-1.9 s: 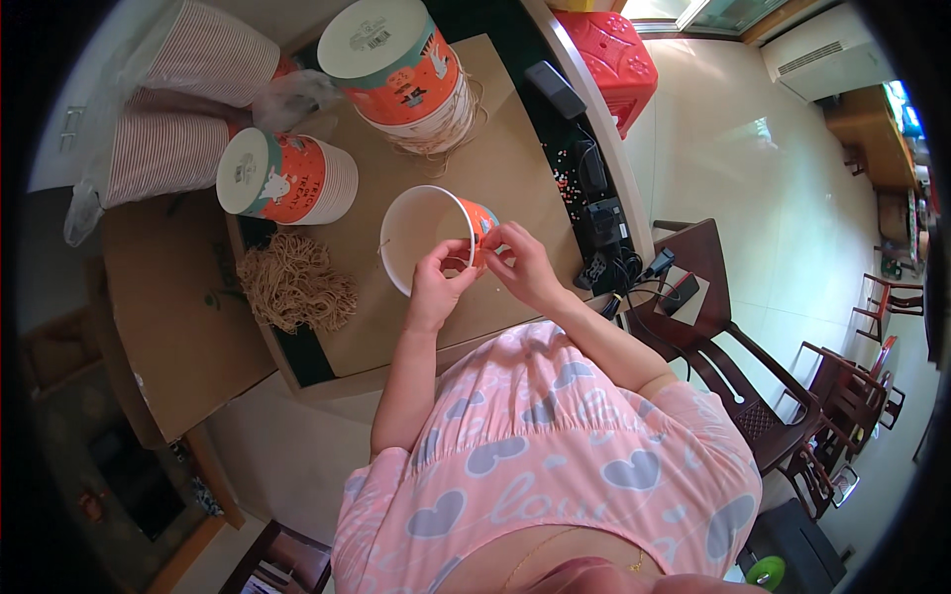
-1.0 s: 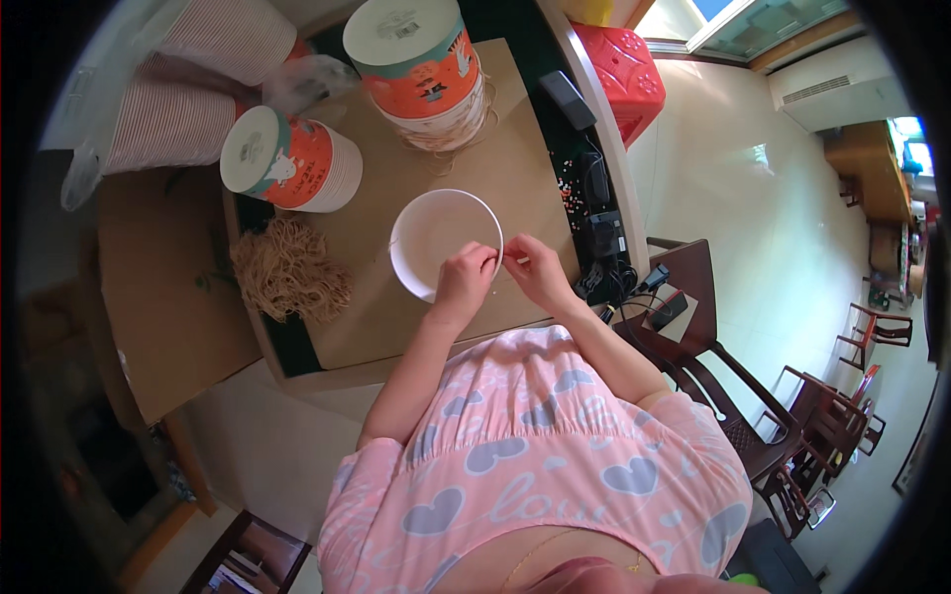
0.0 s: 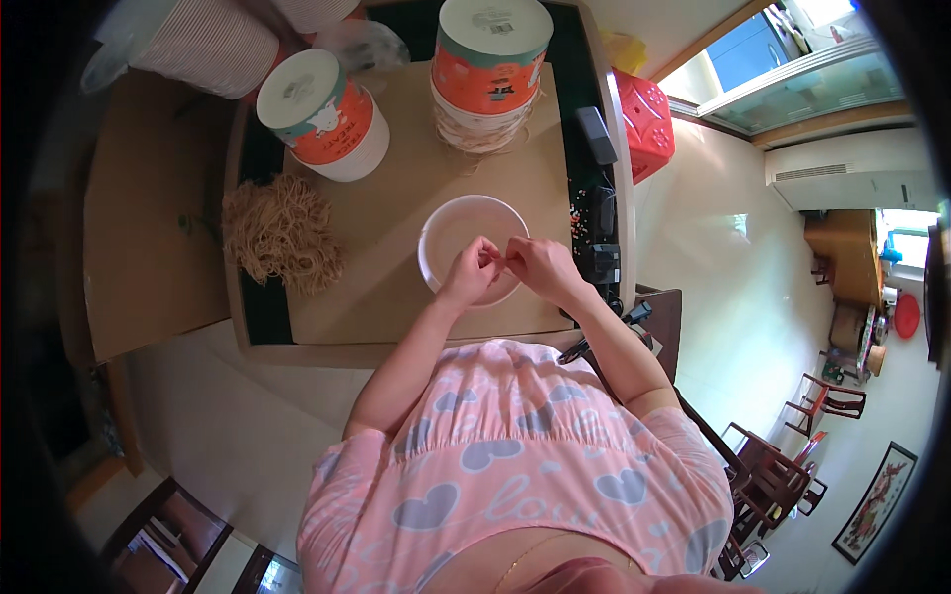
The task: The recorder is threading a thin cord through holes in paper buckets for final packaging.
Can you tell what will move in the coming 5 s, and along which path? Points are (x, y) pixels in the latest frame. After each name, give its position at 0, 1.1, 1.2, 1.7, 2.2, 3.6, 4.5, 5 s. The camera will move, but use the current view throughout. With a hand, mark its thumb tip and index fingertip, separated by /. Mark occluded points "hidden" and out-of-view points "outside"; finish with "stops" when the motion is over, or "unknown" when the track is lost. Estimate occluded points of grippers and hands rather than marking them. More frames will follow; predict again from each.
orange Halloween paper bucket: (470, 245) (481, 245) (483, 243) (480, 241) (479, 240) (476, 245) (467, 280) (469, 281)
left hand: (504, 257)/(499, 258) (504, 273)/(506, 274) (505, 268)/(508, 274) (506, 264)/(510, 266) (506, 264)/(510, 263) (491, 271)/(490, 268) stops
right hand: (509, 264)/(514, 258) (517, 274)/(518, 269) (518, 276)/(520, 271) (521, 272)/(519, 263) (520, 272)/(521, 267) (507, 279)/(505, 270) stops

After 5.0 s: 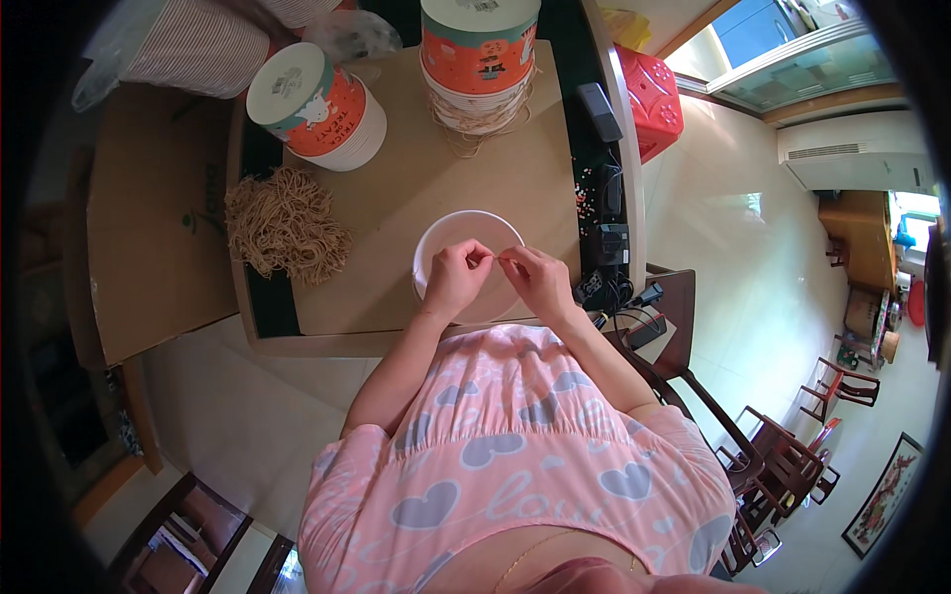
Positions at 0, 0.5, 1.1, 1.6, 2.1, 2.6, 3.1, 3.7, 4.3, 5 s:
orange Halloween paper bucket: (471, 266) (470, 266) (469, 257) (465, 263) (479, 272) (483, 295) (491, 288) outside (479, 29) (479, 29)
orange Halloween paper bucket: (306, 101) (306, 101) (306, 101) (306, 101) (306, 101) (306, 101) (306, 101) (302, 95) (291, 94) (367, 195)
thin tan cord: (496, 257) (497, 257) (496, 268) (508, 276) (473, 244) hidden hidden (477, 28) (453, 103) hidden
left hand: (491, 258)/(489, 258) (488, 257)/(485, 256) (490, 274)/(487, 274) (488, 296)/(488, 299) (426, 242)/(423, 240) (443, 260)/(444, 260) (442, 254)/(454, 250) (321, 133)/(313, 118) (272, 107)/(264, 100) (286, 209)/(275, 199)
right hand: (506, 264)/(506, 259) (507, 264)/(507, 258) (509, 269)/(510, 265) (523, 270)/(524, 261) (524, 234)/(532, 208) (511, 261)/(509, 260) (521, 254)/(511, 241) outside (573, 88)/(565, 46) (470, 135)/(463, 117)

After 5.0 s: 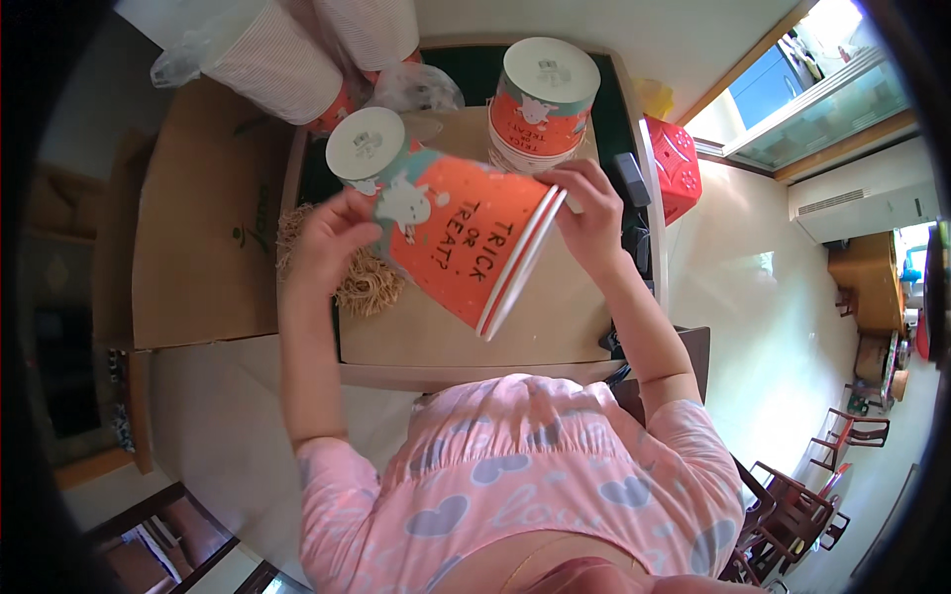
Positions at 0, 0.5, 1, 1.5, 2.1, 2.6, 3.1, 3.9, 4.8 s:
orange Halloween paper bucket: (517, 261) (506, 295) (496, 274) (487, 252) (596, 248) (563, 261) stops
orange Halloween paper bucket: (453, 232) (496, 299) (493, 277) (483, 257) (464, 256) stops
thin tan cord: hidden hidden hidden hidden hidden hidden (296, 256) (461, 365) (552, 338)
left hand: (376, 232)/(367, 221) (437, 289)/(445, 287) (385, 204)/(381, 204) (405, 223)/(408, 222) (371, 298)/(372, 299) (376, 286)/(370, 280) (270, 269)/(276, 267) (420, 397)/(420, 397) (531, 354)/(530, 353)
right hand: (545, 192)/(544, 177) (533, 255)/(538, 251) (538, 246)/(540, 238) (533, 239)/(536, 233) (651, 246)/(652, 246) (611, 261)/(612, 260) (624, 266)/(619, 260) (493, 298)/(485, 319) (567, 354)/(565, 342)

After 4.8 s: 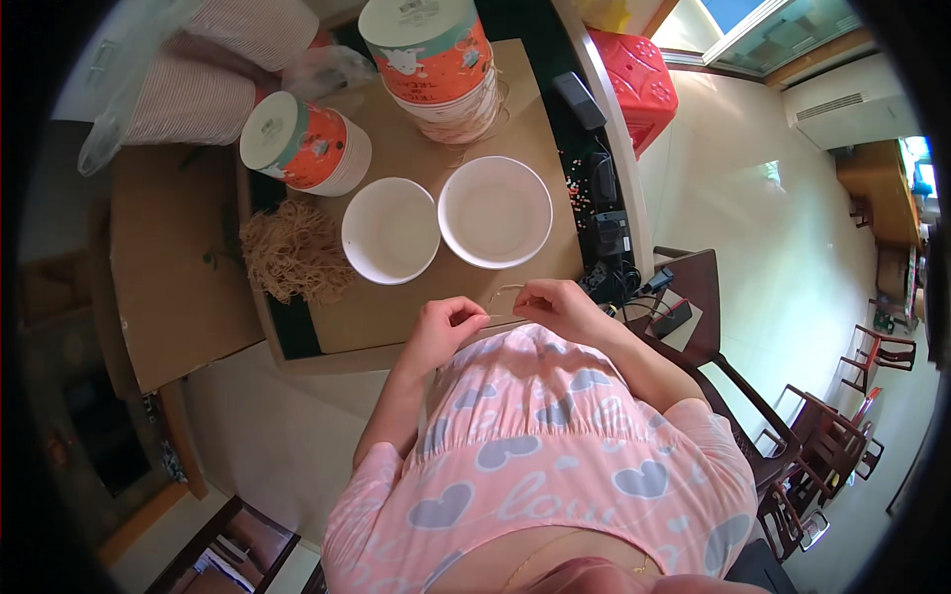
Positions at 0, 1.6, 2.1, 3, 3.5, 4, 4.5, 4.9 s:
orange Halloween paper bucket: (495, 212) (495, 211) (495, 210) (496, 230) (496, 228) (498, 229) (491, 236) (491, 238)
thin tan cord: (502, 298) (541, 274) (542, 272) (517, 290) (513, 293) (534, 245) (535, 240) (529, 285)
left hand: (482, 319)/(483, 318) (532, 243)/(535, 237) (537, 244)/(536, 240) (531, 238)/(531, 240) (534, 243)/(524, 249) (541, 259)/(540, 255) (526, 234)/(530, 242) (526, 233)/(529, 240)
right hand: (521, 314)/(517, 300) (550, 248)/(552, 250) (549, 250)/(550, 248) (539, 240)/(541, 235) (538, 238)/(539, 234) (544, 244)/(542, 240) (540, 248)/(539, 241) (540, 249)/(535, 238)

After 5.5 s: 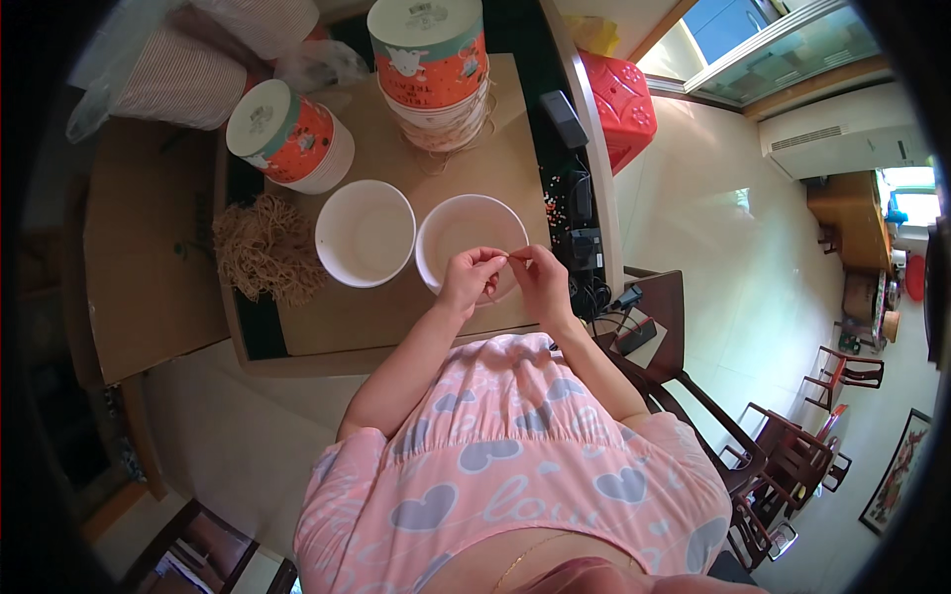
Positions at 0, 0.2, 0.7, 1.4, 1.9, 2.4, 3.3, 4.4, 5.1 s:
orange Halloween paper bucket: (471, 245) (472, 244) (472, 246) (469, 254) (468, 254) (467, 254) (467, 255) (465, 264) (464, 265)
thin tan cord: (508, 257) (505, 257) (503, 263) (497, 271) (493, 272) stops
left hand: (502, 257)/(506, 258) (496, 254)/(502, 250) (490, 261)/(490, 261) (485, 270)/(486, 270) (485, 270)/(485, 271) (483, 270)/(484, 271) stops
right hand: (516, 263)/(516, 258) (514, 262)/(517, 259) (509, 271)/(513, 258) (504, 275)/(505, 264) (502, 279)/(502, 269) stops

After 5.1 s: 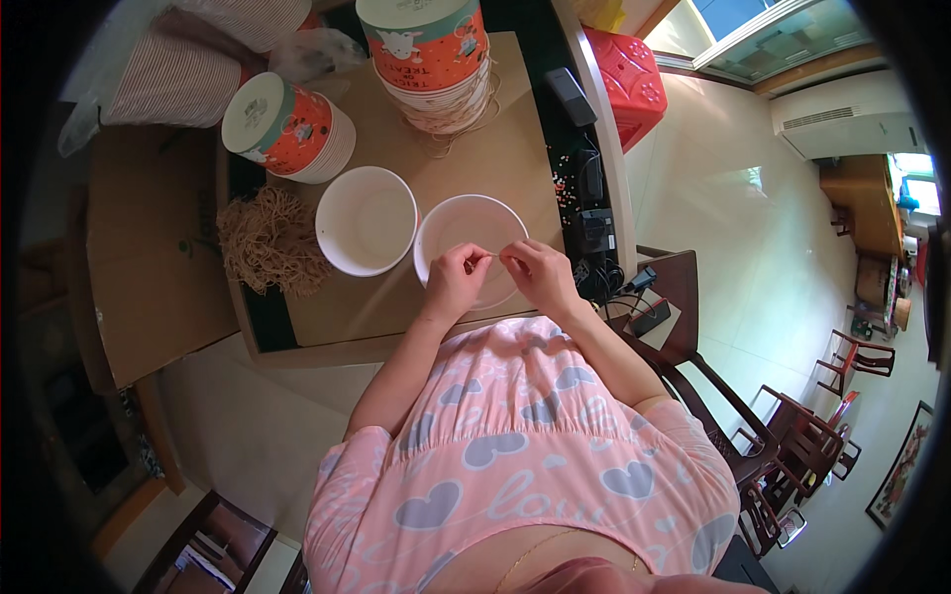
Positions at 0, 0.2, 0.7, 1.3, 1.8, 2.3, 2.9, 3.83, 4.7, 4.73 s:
orange Halloween paper bucket: (471, 249) (471, 249) (471, 250) (471, 248) (470, 249) (485, 272) (496, 255) (488, 256) (494, 212) (493, 212)
thin tan cord: (495, 255) (495, 255) (496, 254) (508, 269) (527, 292) (493, 247) (456, 211) (479, 198) (439, 249) (447, 265)
left hand: (488, 259)/(486, 257) (486, 257)/(483, 256) (486, 251)/(485, 254) (499, 270)/(496, 274) (521, 321)/(519, 323) (459, 251)/(464, 255) (437, 227)/(432, 200) (466, 201)/(463, 199) (417, 255)/(429, 231) (422, 264)/(438, 242)
right hand: (508, 260)/(508, 258) (507, 260)/(508, 259) (508, 259)/(509, 257) (517, 269)/(517, 263) (530, 266)/(530, 264) (529, 262)/(528, 241) (499, 206)/(493, 198) (486, 205)/(490, 199) (461, 290)/(452, 275) (454, 316)/(445, 302)

